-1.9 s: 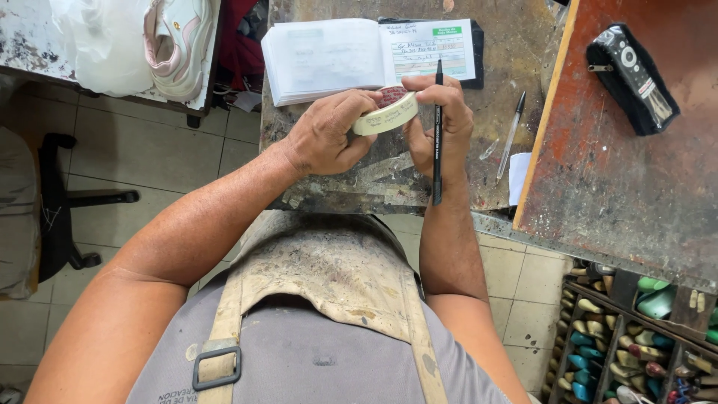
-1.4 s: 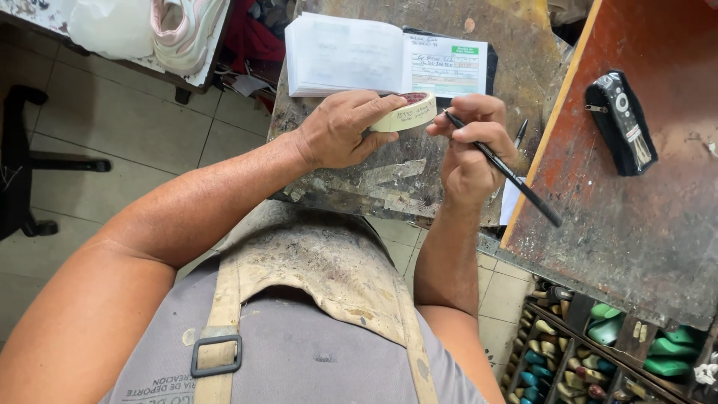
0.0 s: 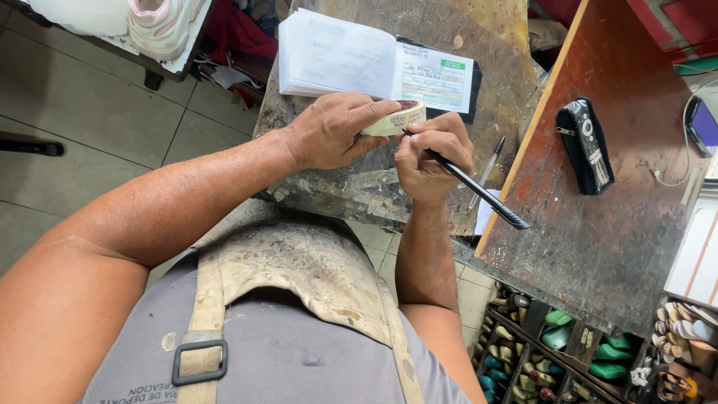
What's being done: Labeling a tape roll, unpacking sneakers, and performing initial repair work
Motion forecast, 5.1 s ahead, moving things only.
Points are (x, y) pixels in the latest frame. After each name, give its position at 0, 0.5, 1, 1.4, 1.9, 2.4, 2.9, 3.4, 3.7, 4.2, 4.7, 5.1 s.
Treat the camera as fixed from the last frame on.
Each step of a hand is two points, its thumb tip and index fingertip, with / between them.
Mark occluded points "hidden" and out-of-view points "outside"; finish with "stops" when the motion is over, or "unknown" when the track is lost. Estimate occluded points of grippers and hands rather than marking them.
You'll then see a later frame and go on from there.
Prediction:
black pen: (462, 177) (467, 179) (471, 177) (472, 176) (475, 177) (480, 174) (475, 179) (475, 178) (472, 178) (471, 177) (474, 178) (480, 174)
left hand: (386, 136)/(399, 105) (386, 136)/(398, 106) (389, 137)/(403, 105) (387, 139)/(402, 106) (387, 138)/(402, 105) (388, 137)/(399, 109) (380, 138)/(385, 122) stops
right hand: (408, 133)/(415, 145) (409, 135)/(416, 149) (414, 133)/(421, 147) (414, 133)/(422, 145) (421, 130)/(427, 144) (421, 132)/(431, 147) (416, 137)/(427, 154) (416, 134)/(427, 150) stops

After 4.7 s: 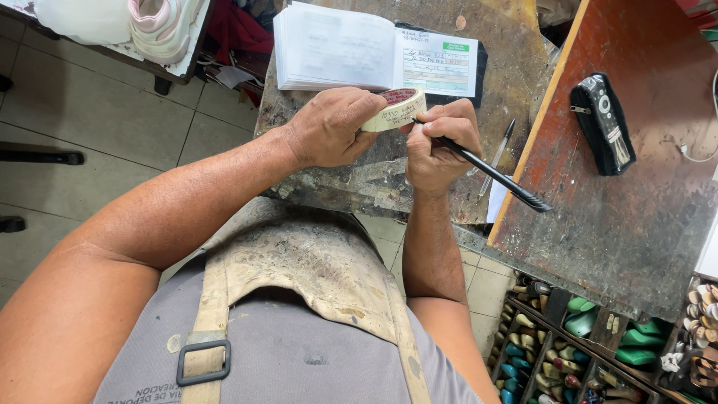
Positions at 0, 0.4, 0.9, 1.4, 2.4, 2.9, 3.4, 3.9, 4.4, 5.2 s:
black pen: (480, 164) (486, 160) (497, 151) (483, 166) (487, 159) (480, 163) (482, 164) (482, 161) (484, 160) (479, 166)
right hand: (419, 119)/(426, 134) (422, 117)/(429, 135) (426, 119)/(441, 134) (425, 150)/(436, 153) (423, 124)/(436, 137) (418, 123)/(430, 138) (415, 124)/(426, 140) (417, 119)/(428, 135) (422, 119)/(432, 136) (415, 129)/(427, 143)

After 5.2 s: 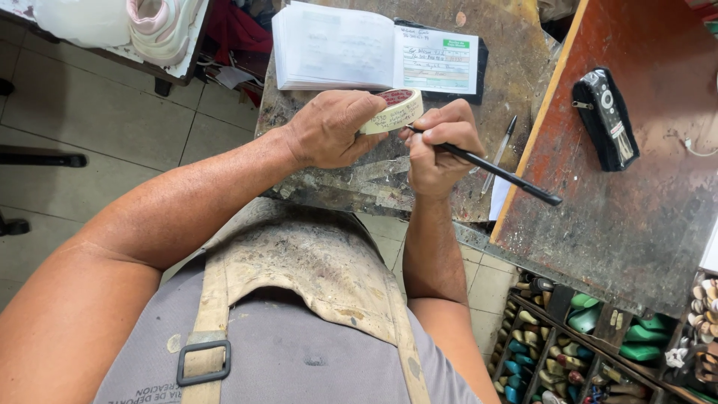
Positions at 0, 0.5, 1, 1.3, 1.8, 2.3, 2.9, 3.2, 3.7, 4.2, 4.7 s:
black pen: (480, 163) (470, 164) (475, 163) (479, 160) (486, 154) (490, 161) (486, 161) (487, 164) (488, 161) (492, 158) (498, 156)
left hand: (384, 129)/(388, 111) (386, 128)/(391, 103) (384, 126)/(394, 103) (384, 124)/(395, 105) (382, 125)/(392, 107) (379, 135)/(383, 120) (374, 133)/(367, 125) (374, 132)/(367, 123) (373, 130)/(368, 122) stops
right hand: (415, 127)/(427, 141) (408, 126)/(416, 141) (409, 126)/(419, 141) (412, 123)/(422, 138) (414, 119)/(425, 135) (410, 150)/(427, 157) (422, 133)/(438, 145) (419, 130)/(432, 145) (420, 131)/(433, 145) stops

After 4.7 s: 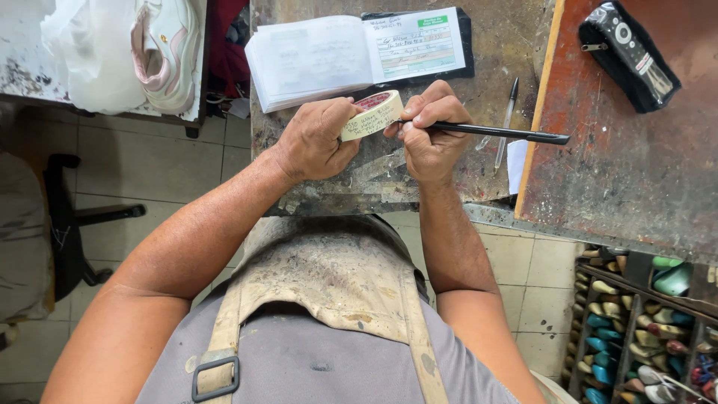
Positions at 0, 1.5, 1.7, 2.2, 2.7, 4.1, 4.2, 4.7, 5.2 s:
masking tape roll: (371, 114) (367, 118) (366, 117) (364, 118) (368, 120) (278, 221) (289, 221) (343, 191) (344, 195)
black pen: (480, 130) (472, 137) (471, 135) (501, 95) (459, 107) stops
masking tape label strip: hidden hidden hidden hidden hidden hidden (238, 217) (268, 193) (239, 211)
left hand: (362, 132)/(353, 124) (372, 142)/(357, 132) (371, 142)/(353, 133) (367, 140)/(350, 133) (358, 144)/(359, 132) (216, 202)/(203, 194) (216, 195)/(192, 185) (274, 191)/(198, 134) (219, 136)/(206, 119)
right hand: (401, 119)/(418, 131) (400, 125)/(415, 130) (400, 123)/(413, 130) (454, 147)/(488, 99) (389, 154)/(401, 103) (265, 264)/(272, 239) (282, 256)/(283, 225) (314, 198)/(310, 198) (304, 235)/(307, 240)

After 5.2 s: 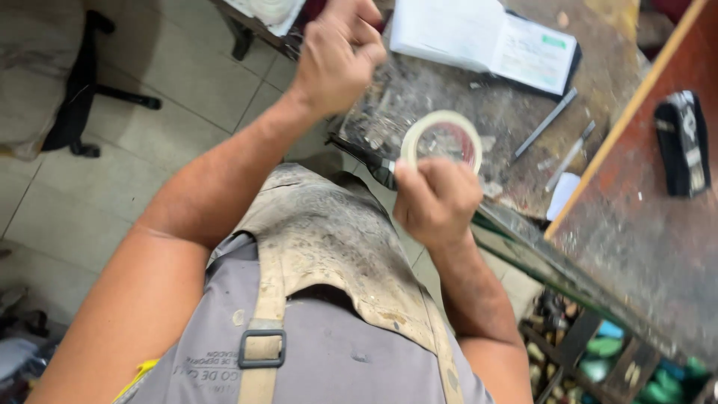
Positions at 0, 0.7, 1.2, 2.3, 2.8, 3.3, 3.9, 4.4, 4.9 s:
masking tape label strip: (363, 116) (322, 120) (168, 16) hidden hidden hidden hidden hidden hidden
white and pink sneaker: (273, 8) (273, 8) (273, 8) outside outside outside outside outside outside
left hand: (372, 46)/(375, 24) (299, 123)/(321, 34) (158, 24)/outside (125, 65)/(133, 43) (120, 52)/(125, 32) (131, 44)/(137, 23) outside (196, 14)/(210, 17) outside
right hand: (407, 162)/(403, 169) (328, 143)/(349, 96) (170, 23)/(181, 29) outside outside outside outside outside outside

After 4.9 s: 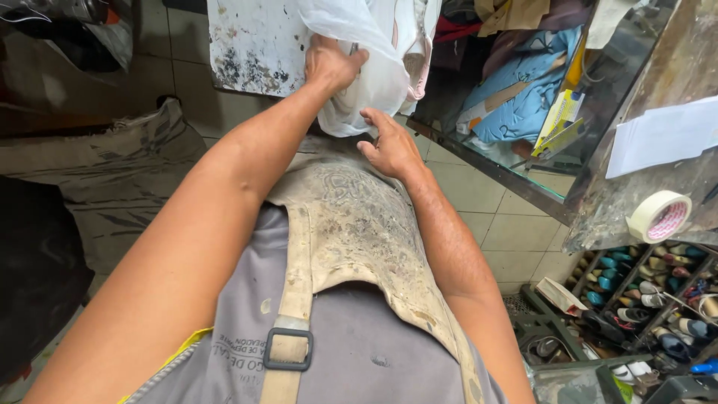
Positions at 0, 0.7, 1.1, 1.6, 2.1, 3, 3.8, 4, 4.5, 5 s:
white and pink sneaker: (417, 45) (417, 45) (417, 45) (417, 45) (417, 45) (397, 47) (397, 51) (397, 51) (396, 55) (387, 64)
white and pink sneaker: (357, 67) (311, 77) (317, 62) (335, 62) (321, 61) (332, 79) (330, 83) (329, 81) (333, 73) (334, 74)
white plastic bag: (359, 62) (316, 62) (309, 49) (345, 60) (326, 65) (344, 47) (345, 49) (343, 47) (341, 46) (337, 43)
left hand: (365, 50)/(324, 29) (273, 75)/(288, 74) (303, 32)/(318, 39) (343, 66)/(354, 38) (318, 130)/(311, 75) (316, 119)/(297, 77) (315, 123)/(297, 84) (316, 122)/(297, 85) (323, 111)/(298, 86) (314, 133)/(292, 104)
right hand: (362, 146)/(362, 113) (420, 79)/(419, 79) (373, 128)/(387, 119) (375, 136)/(378, 123) (364, 114)/(345, 84) (388, 107)/(383, 77) (386, 109)/(382, 77) (386, 109)/(382, 77) (386, 114)/(381, 79) (389, 110)/(374, 86)

